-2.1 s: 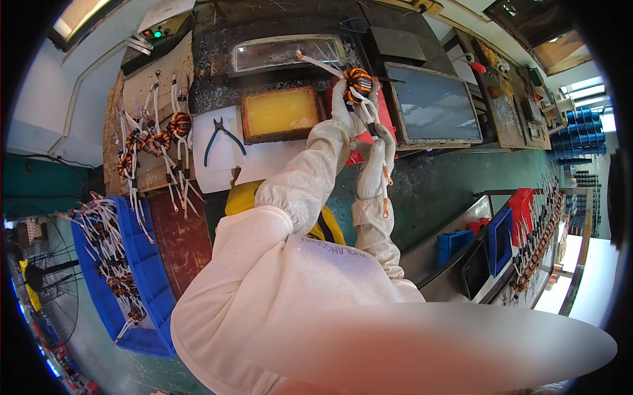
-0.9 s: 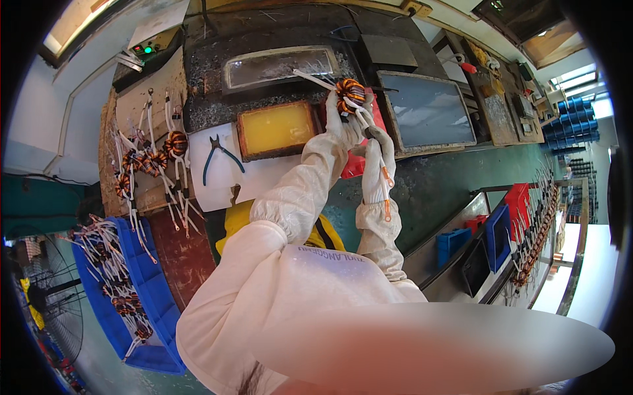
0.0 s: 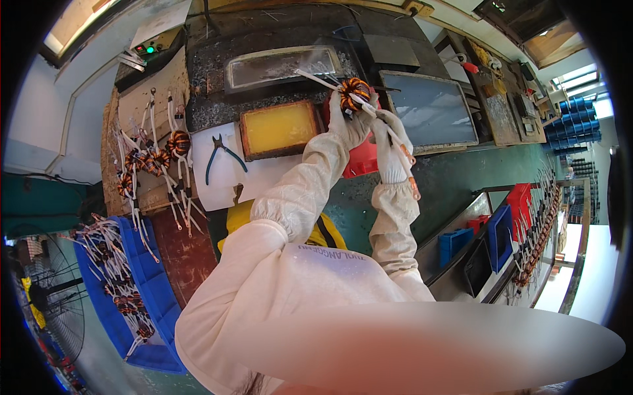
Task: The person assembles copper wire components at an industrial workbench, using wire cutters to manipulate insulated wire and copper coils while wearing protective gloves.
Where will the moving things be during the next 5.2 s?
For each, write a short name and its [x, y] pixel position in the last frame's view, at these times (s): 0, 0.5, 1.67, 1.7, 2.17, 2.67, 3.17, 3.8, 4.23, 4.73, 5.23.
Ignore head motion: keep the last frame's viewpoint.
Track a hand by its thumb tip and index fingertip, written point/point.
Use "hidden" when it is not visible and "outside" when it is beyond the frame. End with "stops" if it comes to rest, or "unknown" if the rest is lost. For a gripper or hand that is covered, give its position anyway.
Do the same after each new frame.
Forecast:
copper toroidal coil with white leads: [354, 94] [357, 93] [355, 90] [355, 90] [355, 90] [356, 91] [361, 93] [371, 99] [375, 110] [388, 137] [386, 136]
left hand: [332, 91]/[367, 94] [333, 91]/[365, 91] [333, 92]/[368, 93] [333, 92]/[368, 93] [332, 91]/[368, 93] [331, 91]/[368, 93] [340, 92]/[371, 97] [349, 95]/[379, 103] [364, 103]/[381, 108] [387, 137]/[392, 129] [387, 136]/[389, 127]
right hand: [378, 124]/[381, 115] [384, 105]/[384, 103] [389, 84]/[385, 91] [389, 84]/[385, 92] [387, 85]/[385, 93] [388, 84]/[385, 92] [399, 100]/[394, 102] [413, 123]/[407, 121] [368, 182]/[379, 160] [396, 160]/[405, 151] [370, 157]/[395, 150]

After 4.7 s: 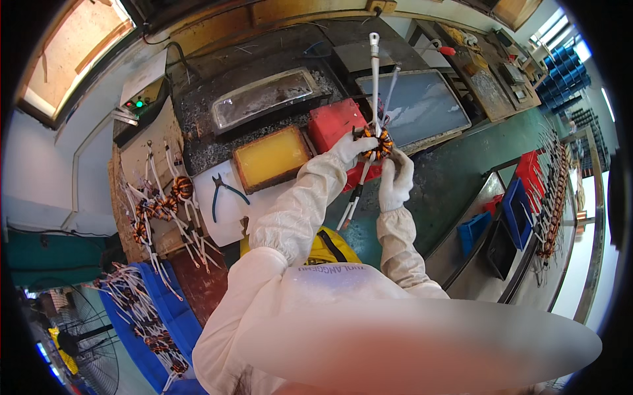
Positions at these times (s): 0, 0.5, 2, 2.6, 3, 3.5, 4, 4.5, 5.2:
copper toroidal coil with white leads: [375, 142] [373, 142] [374, 135] [292, 123] [155, 205] [149, 223] [149, 221] [150, 227] [150, 227]
left hand: [373, 143]/[377, 134] [373, 142]/[374, 133] [378, 133]/[381, 128] [294, 115]/[298, 110] [160, 190]/[161, 188] [159, 216]/[156, 221] [158, 213]/[149, 226] [160, 236]/[150, 241] [181, 347]/[177, 354]
right hand: [387, 163]/[394, 153] [363, 167]/[385, 153] [388, 160]/[391, 147] [377, 159]/[383, 144] [377, 157]/[382, 142] [380, 157]/[383, 143] [381, 158]/[376, 145] [372, 164]/[369, 151] [274, 246]/[268, 247]

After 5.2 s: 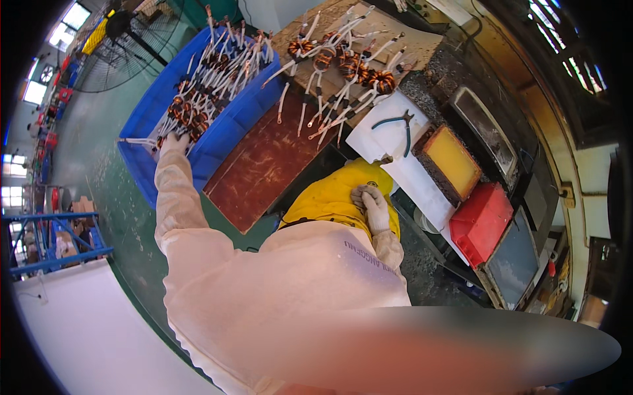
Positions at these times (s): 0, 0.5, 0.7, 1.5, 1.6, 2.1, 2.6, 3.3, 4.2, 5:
copper toroidal coil with white leads: [163, 143] [163, 143] [163, 143] hidden hidden hidden [138, 138] [290, 131] [368, 174] [413, 192]
left hand: [187, 140]/[174, 140] [188, 160]/[187, 158] [164, 154]/[160, 152] [178, 143]/[165, 138] [176, 145]/[165, 139] [169, 145]/[164, 142] [143, 126]/[137, 134] [309, 128]/[296, 125] [381, 185]/[384, 160] [391, 158]/[402, 150]
right hand: [364, 195]/[359, 189] [366, 195]/[361, 189] [362, 192]/[356, 187] [362, 189]/[357, 183] [363, 189]/[358, 184] [363, 190]/[358, 184] [361, 188]/[356, 182] [349, 191]/[372, 150] [403, 199]/[383, 182] [448, 224]/[441, 207]

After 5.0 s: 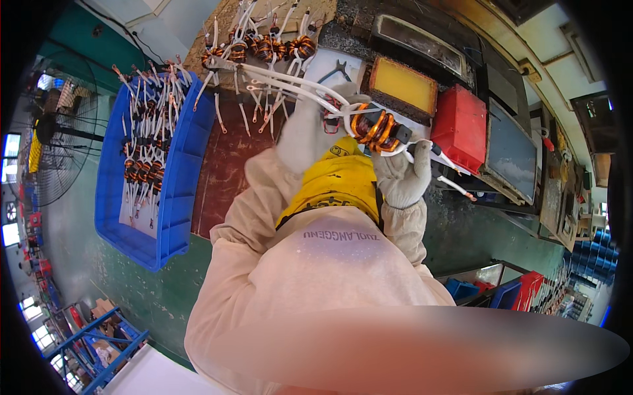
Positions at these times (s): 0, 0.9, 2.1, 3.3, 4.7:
copper toroidal coil with white leads: [375, 128] [388, 124] [348, 129] [244, 39] [243, 43]
left hand: [336, 107]/[346, 95] [290, 87]/[308, 87] [352, 166]/[356, 120] [255, 48]/[232, 37] [163, 185]/[174, 188]
right hand: [427, 143]/[411, 130] [439, 140]/[427, 130] [338, 175]/[340, 150] [371, 169]/[374, 148] [333, 169]/[331, 161]

